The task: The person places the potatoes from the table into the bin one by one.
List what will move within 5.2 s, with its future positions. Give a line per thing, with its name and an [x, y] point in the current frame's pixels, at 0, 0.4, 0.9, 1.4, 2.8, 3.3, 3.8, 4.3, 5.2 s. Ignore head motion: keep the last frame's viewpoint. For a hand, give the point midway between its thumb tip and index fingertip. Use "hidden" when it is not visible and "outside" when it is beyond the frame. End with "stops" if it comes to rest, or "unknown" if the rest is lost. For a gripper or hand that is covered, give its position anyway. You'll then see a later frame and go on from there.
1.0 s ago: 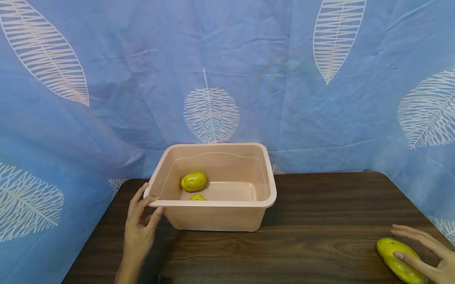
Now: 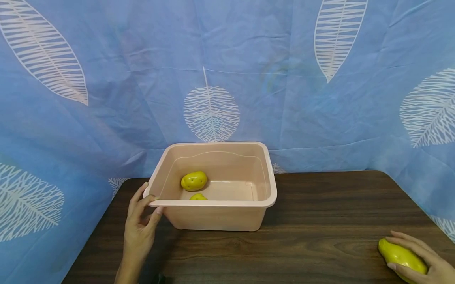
yellow potato: [402, 259] [403, 259] [404, 260] [404, 257] [383, 226] [372, 217] [366, 214] [363, 212] [356, 207]
right hand: [393, 247] [394, 251] [396, 253] [396, 249] [377, 225] [368, 217] [364, 214] [362, 212] [355, 210]

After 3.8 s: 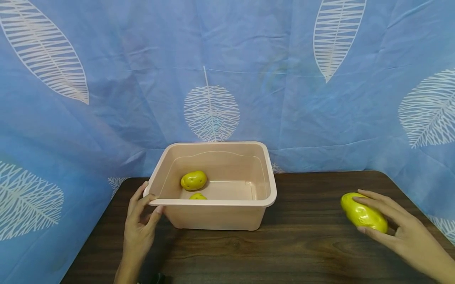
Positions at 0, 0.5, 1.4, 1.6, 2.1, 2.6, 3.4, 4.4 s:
yellow potato: [364, 213] [362, 211] [355, 207] [353, 206] [346, 202] [339, 197] [331, 193] [313, 180]
right hand: [362, 213] [361, 211] [354, 209] [352, 208] [345, 204] [338, 200] [331, 196] [314, 182]

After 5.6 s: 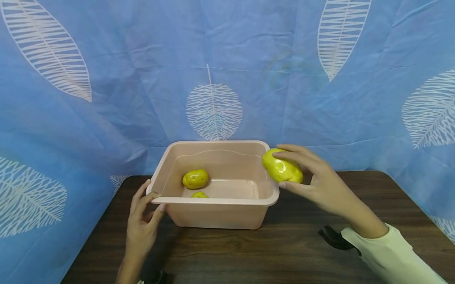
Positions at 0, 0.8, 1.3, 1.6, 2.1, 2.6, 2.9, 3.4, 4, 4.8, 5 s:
yellow potato: [283, 167] [257, 159] [248, 155] [244, 151] [236, 147] [229, 144] [224, 143] [220, 146] [214, 152] [217, 158] [218, 159]
right hand: [282, 170] [256, 160] [248, 155] [243, 152] [235, 148] [229, 143] [226, 140] [222, 143] [217, 149] [219, 153] [219, 154]

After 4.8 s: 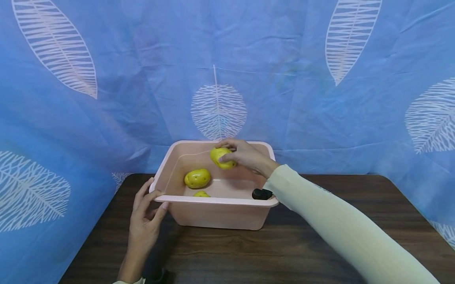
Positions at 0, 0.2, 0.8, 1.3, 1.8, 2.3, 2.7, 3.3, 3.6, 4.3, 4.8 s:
yellow potato: [223, 158] [225, 159] [221, 162] [217, 194] stops
right hand: [222, 153] [222, 154] [220, 156] [225, 160] [225, 158] [223, 158] [222, 157] [220, 155] [222, 153] [231, 152] [238, 153]

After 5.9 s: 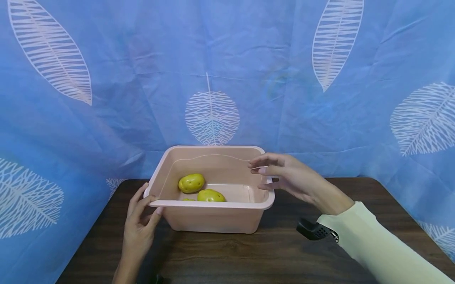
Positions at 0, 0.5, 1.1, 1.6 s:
right hand: [259, 168] [278, 174] [294, 187] [300, 191]

